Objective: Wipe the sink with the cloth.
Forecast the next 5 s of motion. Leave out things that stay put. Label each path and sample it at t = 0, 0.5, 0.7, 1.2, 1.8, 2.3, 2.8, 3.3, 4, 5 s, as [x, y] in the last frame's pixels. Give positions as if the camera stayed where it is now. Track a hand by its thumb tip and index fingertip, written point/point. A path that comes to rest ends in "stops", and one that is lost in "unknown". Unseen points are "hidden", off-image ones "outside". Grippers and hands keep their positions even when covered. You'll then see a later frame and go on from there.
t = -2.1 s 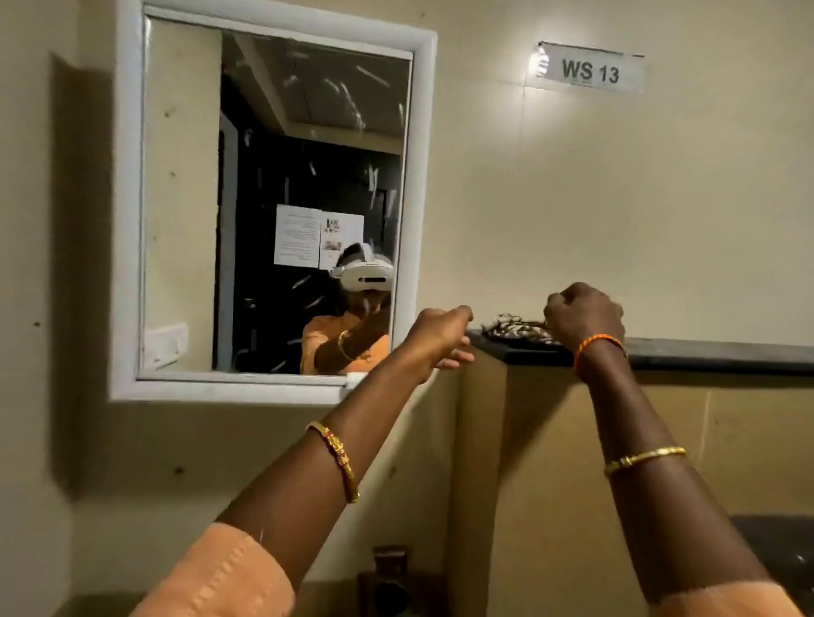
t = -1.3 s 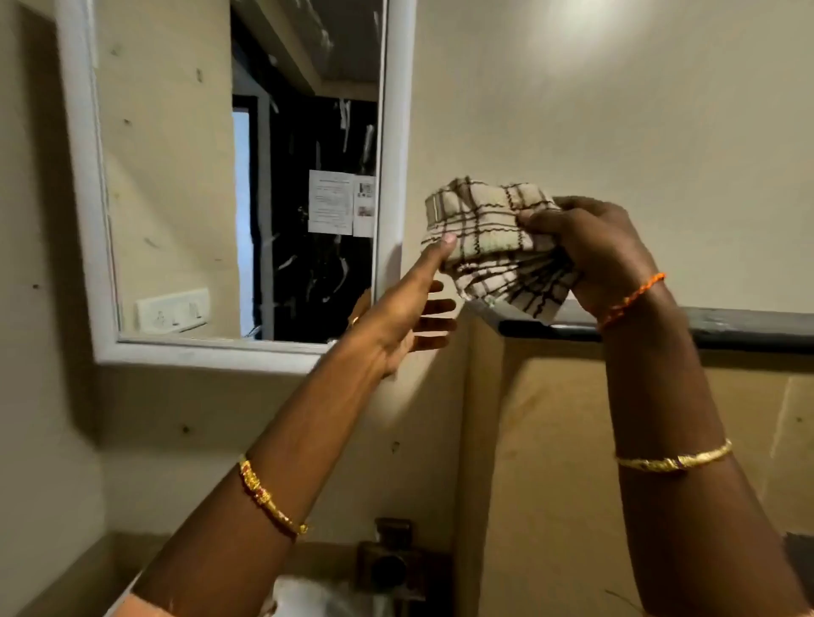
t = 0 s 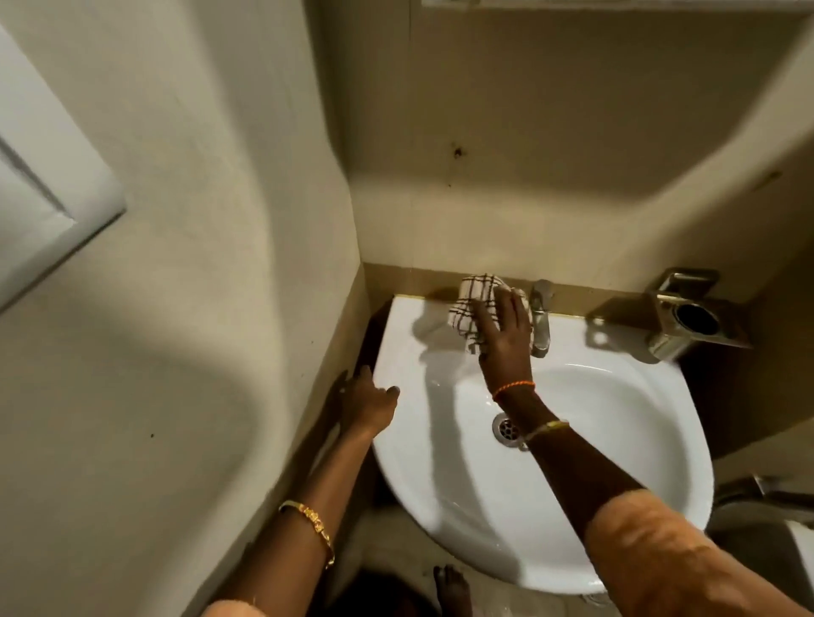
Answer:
white checkered cloth: [483, 309] [418, 339] [468, 332] [419, 327] [438, 321] [396, 355] [398, 334] [470, 326] [379, 388] [432, 516]
left hand: [397, 388]/[368, 369] [387, 402]/[374, 374] [388, 400]/[373, 372] [387, 397]/[373, 372] [388, 398]/[374, 375] [388, 401]/[363, 381] [386, 398]/[367, 391] [386, 398]/[366, 392] [319, 407]/[339, 399] [386, 448]/[374, 437]
right hand: [500, 337]/[482, 308] [423, 351]/[413, 314] [467, 348]/[463, 310] [417, 341]/[409, 303] [421, 341]/[426, 299] [394, 380]/[371, 340] [389, 355]/[374, 321] [462, 352]/[460, 307] [364, 417]/[343, 392] [420, 556]/[403, 523]

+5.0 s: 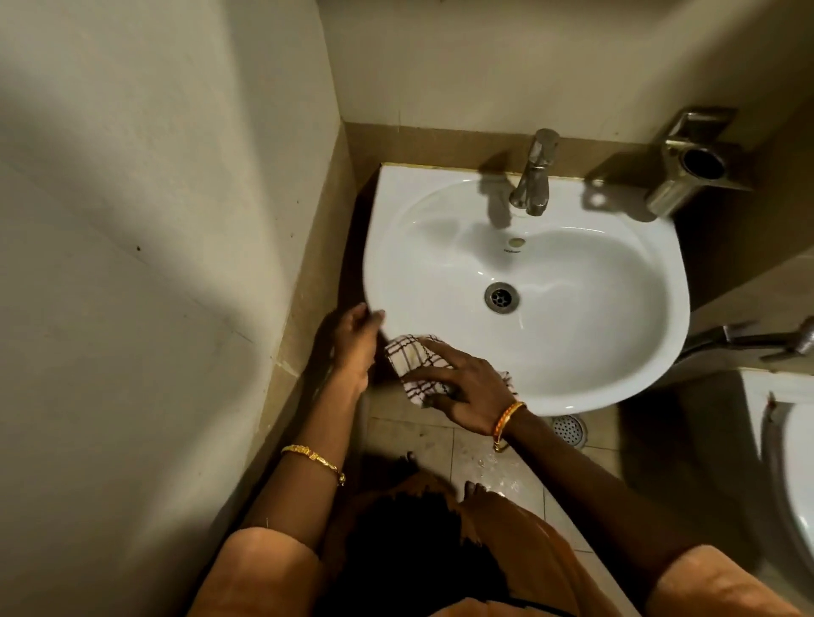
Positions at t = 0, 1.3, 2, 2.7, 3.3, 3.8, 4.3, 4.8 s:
white checkered cloth: [432, 369] [597, 402] [625, 396] [647, 362] [650, 351] [666, 264] [667, 237] [639, 226]
left hand: [385, 313]/[373, 306] [475, 367]/[436, 338] [497, 402]/[489, 390] [591, 413]/[559, 400] [609, 407]/[579, 375] [668, 389]/[639, 354] [664, 373]/[643, 350] [637, 367]/[621, 351]
right hand: [424, 398]/[406, 374] [564, 416]/[559, 385] [587, 412]/[587, 382] [623, 378]/[617, 358] [621, 367]/[621, 348] [655, 290]/[677, 249] [644, 273]/[635, 242] [592, 264]/[600, 231]

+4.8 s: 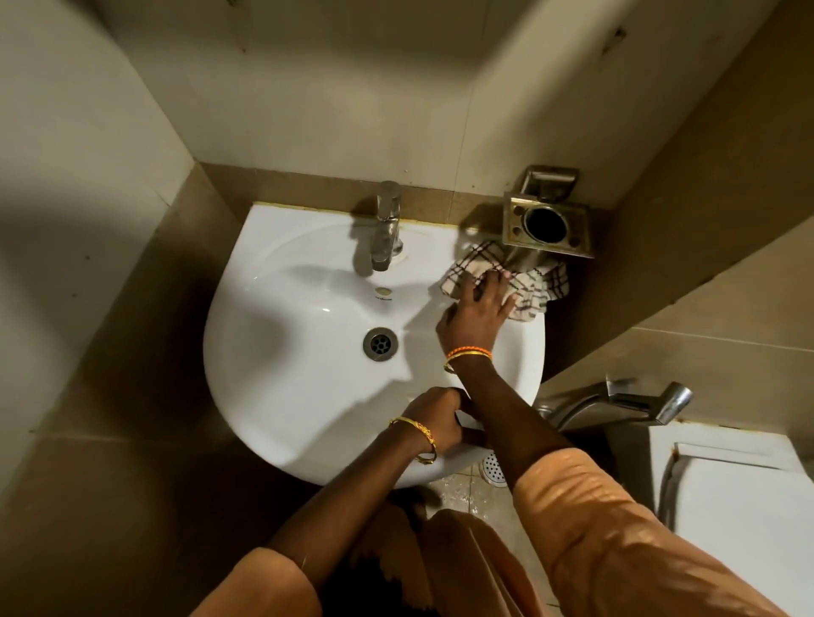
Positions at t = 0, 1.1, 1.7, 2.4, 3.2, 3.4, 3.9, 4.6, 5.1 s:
white checkered cloth: [502, 280] [442, 234] [444, 239] [429, 269] [351, 235] [335, 241] [278, 264] [266, 345] [357, 410]
left hand: [479, 435]/[473, 413] [493, 441]/[485, 420] [491, 443]/[482, 425] [234, 299]/[212, 286] [229, 295]/[228, 293] [227, 289]/[225, 290] [224, 291]/[225, 293] [221, 311]/[219, 296] [222, 354]/[216, 345]
right hand: [455, 317]/[467, 282] [418, 275]/[408, 247] [428, 281]/[412, 246] [401, 298]/[399, 275] [322, 241]/[339, 219] [305, 248]/[309, 228] [252, 282]/[249, 265] [231, 330]/[258, 320] [321, 413]/[337, 392]

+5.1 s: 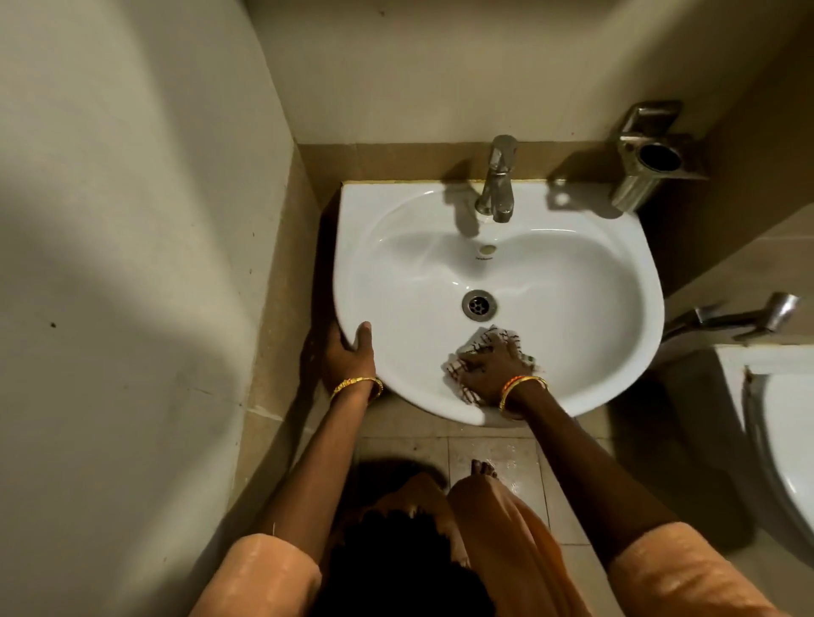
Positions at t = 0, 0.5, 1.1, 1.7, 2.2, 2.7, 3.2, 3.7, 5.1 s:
white checkered cloth: [490, 364] [479, 383] [513, 384] [533, 371] [573, 358] [601, 334] [573, 248] [552, 255] [375, 294]
left hand: [366, 324]/[348, 320] [362, 324]/[346, 323] [369, 329]/[352, 322] [364, 335]/[335, 337] [366, 337]/[335, 343] [361, 336]/[337, 348] [366, 337]/[332, 340] [365, 339]/[335, 344] [358, 307]/[331, 278]
right hand: [459, 371]/[461, 352] [451, 387]/[448, 380] [480, 387]/[483, 377] [502, 390]/[499, 374] [561, 376]/[549, 340] [594, 354]/[573, 321] [576, 282]/[556, 244] [546, 290]/[528, 253] [364, 281]/[367, 263]

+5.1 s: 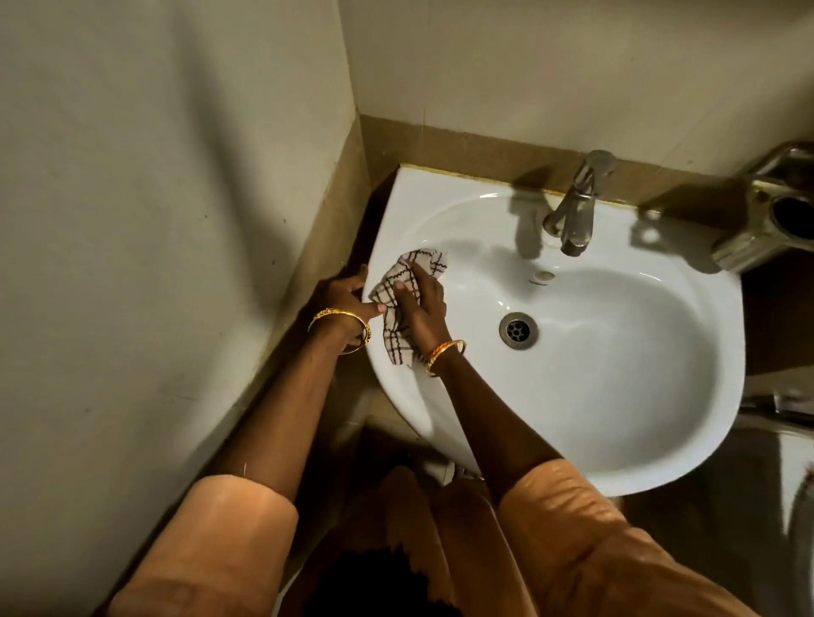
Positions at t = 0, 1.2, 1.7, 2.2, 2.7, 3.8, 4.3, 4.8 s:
white checkered cloth: [407, 299] [459, 345] [654, 363] [542, 416] [414, 352] [683, 432] [478, 437] [398, 351]
left hand: [384, 311]/[364, 270] [385, 308]/[366, 267] [378, 306]/[358, 273] [380, 308]/[372, 284] [382, 307]/[368, 283] [374, 312]/[368, 299] [378, 314]/[370, 301] [361, 307]/[377, 317]
right hand: [397, 283]/[406, 261] [429, 365]/[438, 331] [606, 399]/[603, 355] [479, 402]/[508, 381] [400, 360]/[404, 336] [647, 432]/[672, 407] [449, 436]/[468, 405] [376, 373]/[386, 328]

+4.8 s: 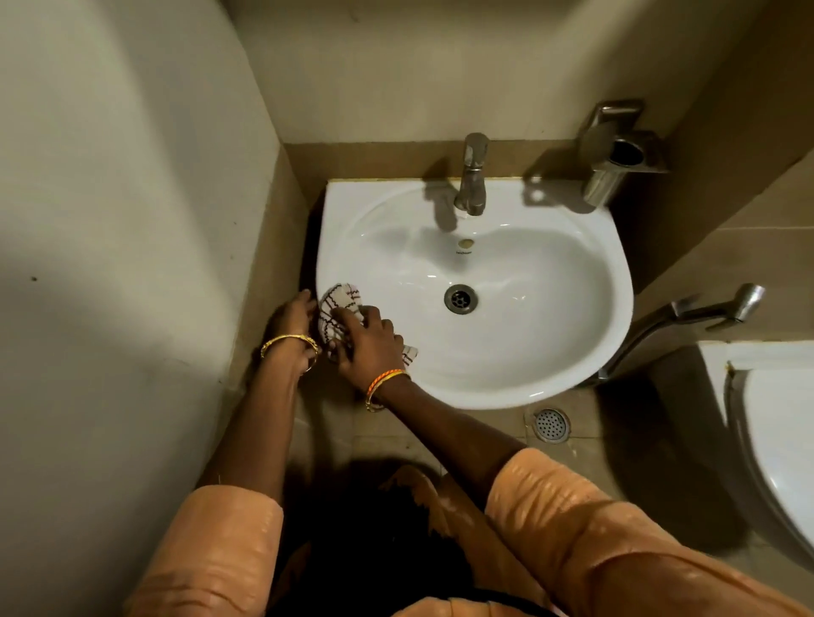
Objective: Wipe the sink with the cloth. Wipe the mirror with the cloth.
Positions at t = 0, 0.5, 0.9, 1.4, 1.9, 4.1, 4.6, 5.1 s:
white checkered cloth: [354, 323] [324, 274] [374, 358] [539, 375] [605, 252] hidden hidden hidden
left hand: [313, 292]/[330, 302] [266, 309]/[300, 315] [328, 316]/[349, 327] [464, 386]/[456, 384] [521, 401]/[505, 372] unknown
right hand: [338, 345]/[339, 307] [305, 294]/[301, 260] [372, 410]/[345, 373] [546, 422]/[508, 390] [580, 278]/[575, 239] unknown

